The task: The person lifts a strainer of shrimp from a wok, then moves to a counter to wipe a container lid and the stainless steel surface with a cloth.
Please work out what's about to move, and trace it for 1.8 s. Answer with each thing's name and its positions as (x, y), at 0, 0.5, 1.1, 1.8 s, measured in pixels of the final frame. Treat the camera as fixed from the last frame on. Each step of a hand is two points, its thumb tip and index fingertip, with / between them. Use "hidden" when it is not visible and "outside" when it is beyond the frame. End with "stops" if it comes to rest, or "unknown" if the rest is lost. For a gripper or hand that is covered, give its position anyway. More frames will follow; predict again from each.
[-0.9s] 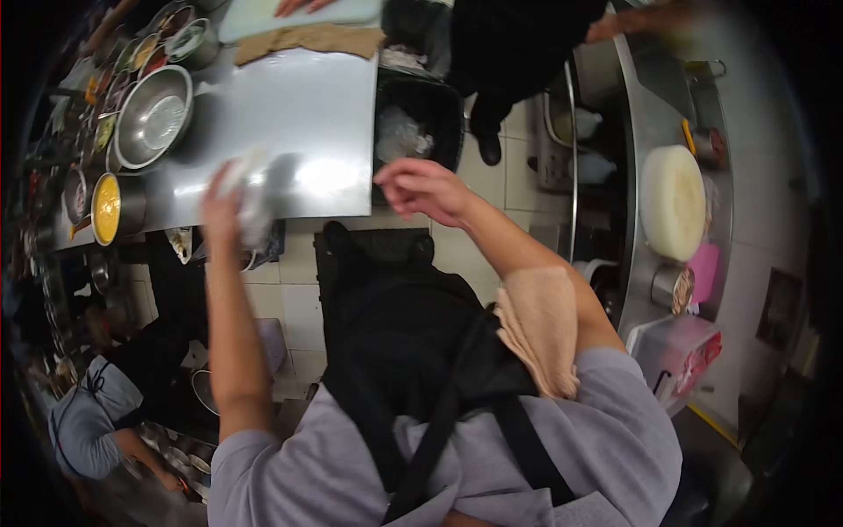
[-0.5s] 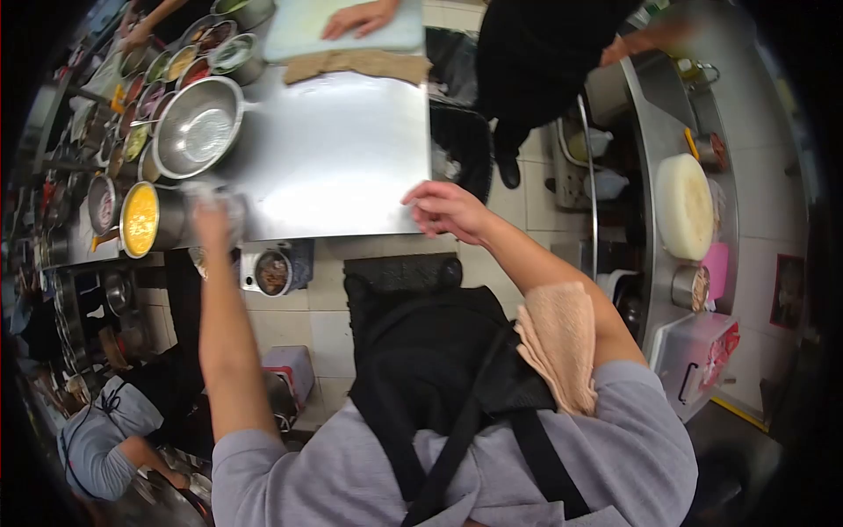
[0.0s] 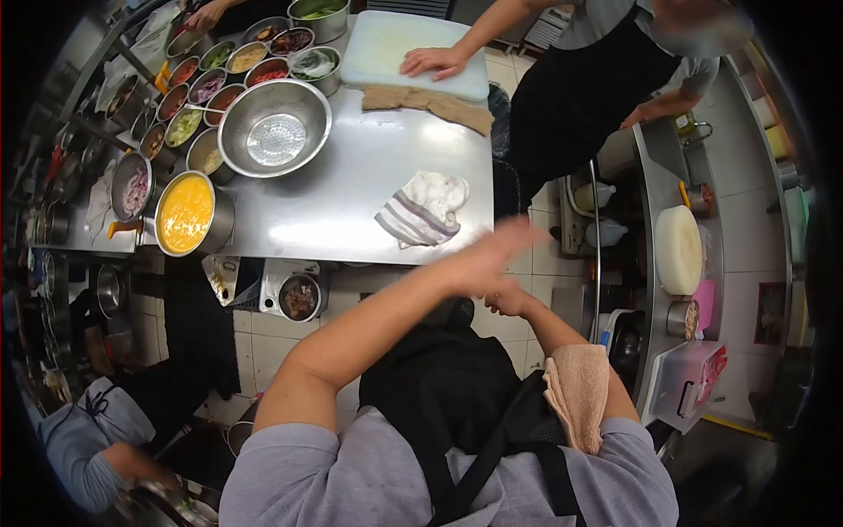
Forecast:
peach towel with brown stripes: (578, 391) (580, 362) (493, 279) (433, 297)
left hand: (511, 287)/(538, 235) (573, 420)/(619, 378) (537, 358)/(529, 321) (380, 343)/(381, 327)
right hand: (488, 299)/(481, 296) (478, 290)/(470, 284) (584, 296)/(549, 293) (435, 336)/(432, 311)

